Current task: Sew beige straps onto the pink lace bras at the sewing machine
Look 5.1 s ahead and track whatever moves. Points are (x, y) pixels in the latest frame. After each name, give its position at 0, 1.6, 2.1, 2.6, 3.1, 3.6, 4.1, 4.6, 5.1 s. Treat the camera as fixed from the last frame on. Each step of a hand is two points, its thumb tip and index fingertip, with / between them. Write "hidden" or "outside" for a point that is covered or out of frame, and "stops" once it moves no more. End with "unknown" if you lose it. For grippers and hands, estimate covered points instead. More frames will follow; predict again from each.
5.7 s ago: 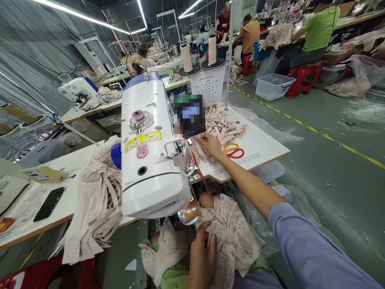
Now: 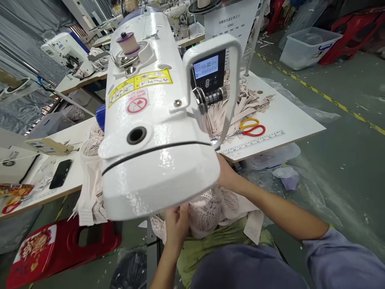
pink lace bra: (208, 211) (250, 221) (296, 205) (239, 228) (218, 227) (213, 229) (215, 214) stops
beige strap: hidden (248, 184) (306, 176) (263, 200) (210, 228) (205, 222) (206, 234) (206, 224) (206, 220)
left hand: (185, 198)/(187, 203) (259, 218)/(255, 214) unknown

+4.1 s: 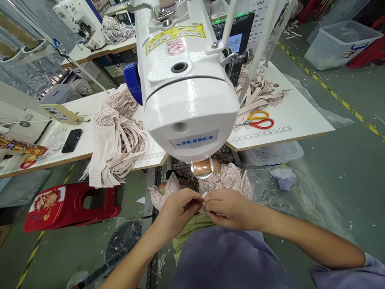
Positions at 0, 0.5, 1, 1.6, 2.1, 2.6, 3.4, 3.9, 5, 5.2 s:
pink lace bra: (214, 186) (212, 183) (212, 185) (211, 199) (211, 200) (212, 190) (210, 188) (215, 185) (218, 181) (214, 182)
beige strap: (203, 201) (204, 193) (205, 190) (209, 187) (208, 189) (201, 170) (205, 168) hidden hidden hidden
left hand: (196, 203)/(202, 205) (202, 189)/(203, 190) (201, 188)/(207, 190) (205, 192)/(209, 192) (205, 189)/(208, 192) (197, 176)/(199, 174) (189, 176)/(200, 170) (197, 175)/(203, 165) (197, 174)/(201, 165) (195, 174)/(199, 166)
right hand: (210, 210)/(210, 217) (207, 197)/(205, 202) (209, 192)/(204, 197) (212, 186)/(218, 196) (213, 191)/(210, 197) (209, 169)/(216, 176) (210, 169)/(205, 164) unknown

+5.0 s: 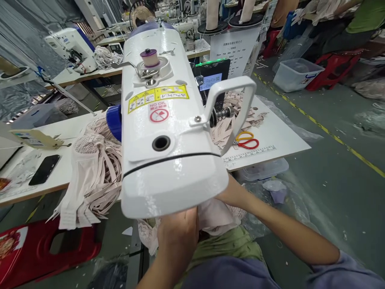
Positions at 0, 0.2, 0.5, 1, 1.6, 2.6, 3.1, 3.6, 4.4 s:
pink lace bra: (212, 217) (208, 219) (205, 219) (203, 226) (189, 237) (205, 229) (214, 226) (203, 234) (201, 240)
red and yellow scissors: (244, 141) (244, 141) (244, 141) (244, 141) (244, 141) (244, 141) (244, 141) (259, 218) (220, 232)
left hand: (189, 210)/(193, 198) (187, 210)/(191, 199) (184, 212)/(189, 201) (199, 230)/(197, 225) (171, 225)/(170, 231) (196, 215)/(197, 220) (197, 213)/(194, 225) (190, 213)/(193, 221) (197, 221)/(202, 222)
right hand: (202, 189)/(191, 180) (202, 191)/(189, 183) (200, 190)/(190, 183) (212, 223)/(219, 232) (184, 218)/(188, 216) (200, 217)/(195, 212) (241, 155)/(229, 152) (255, 213)/(248, 203) (228, 235)/(218, 222)

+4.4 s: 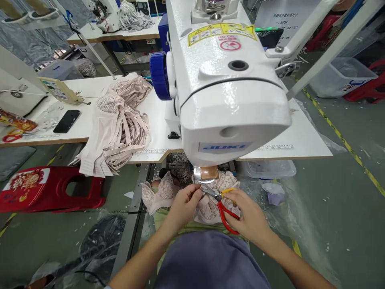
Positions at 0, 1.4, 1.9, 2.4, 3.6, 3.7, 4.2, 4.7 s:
pink lace bra: (206, 206) (209, 200) (223, 205) (240, 213) (215, 191) stops
beige strap: (202, 193) (196, 187) (212, 188) (231, 189) hidden hidden hidden hidden
red and yellow scissors: (224, 205) (246, 201) (273, 135) (269, 138) stops
left hand: (205, 190)/(208, 193) (191, 186)/(192, 189) unknown
right hand: (229, 209)/(222, 197) (244, 200)/(237, 190) (275, 141)/(268, 143) (241, 194)/(224, 197) (212, 151)/(216, 154) (212, 151)/(215, 154) (209, 151)/(207, 151) (210, 152)/(209, 154)

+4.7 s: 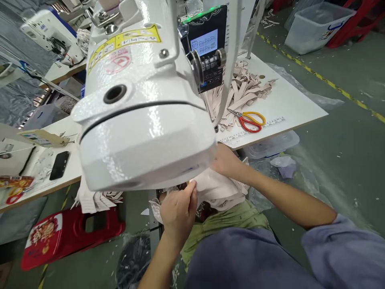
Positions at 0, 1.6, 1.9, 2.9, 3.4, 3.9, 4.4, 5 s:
pink lace bra: (212, 193) (210, 202) (208, 204) (227, 205) (220, 211) (225, 236) (220, 233) (214, 218)
beige strap: hidden (232, 222) (226, 226) (258, 216) hidden hidden hidden hidden
beige strap: hidden hidden hidden hidden (229, 95) (248, 168) (221, 192) (220, 191)
left hand: (194, 190)/(194, 183) (213, 212)/(211, 210) (203, 210)/(206, 207) (257, 228)/(238, 234) (218, 215)/(213, 218) (222, 212)/(221, 218) (225, 209)/(217, 223) (215, 208)/(210, 220)
right hand: (196, 157)/(196, 158) (226, 230)/(220, 234) (225, 233)/(215, 235) (222, 124)/(223, 122) (234, 86)/(237, 93) (236, 171)/(236, 181) (219, 195)/(215, 198) (215, 206)/(211, 211)

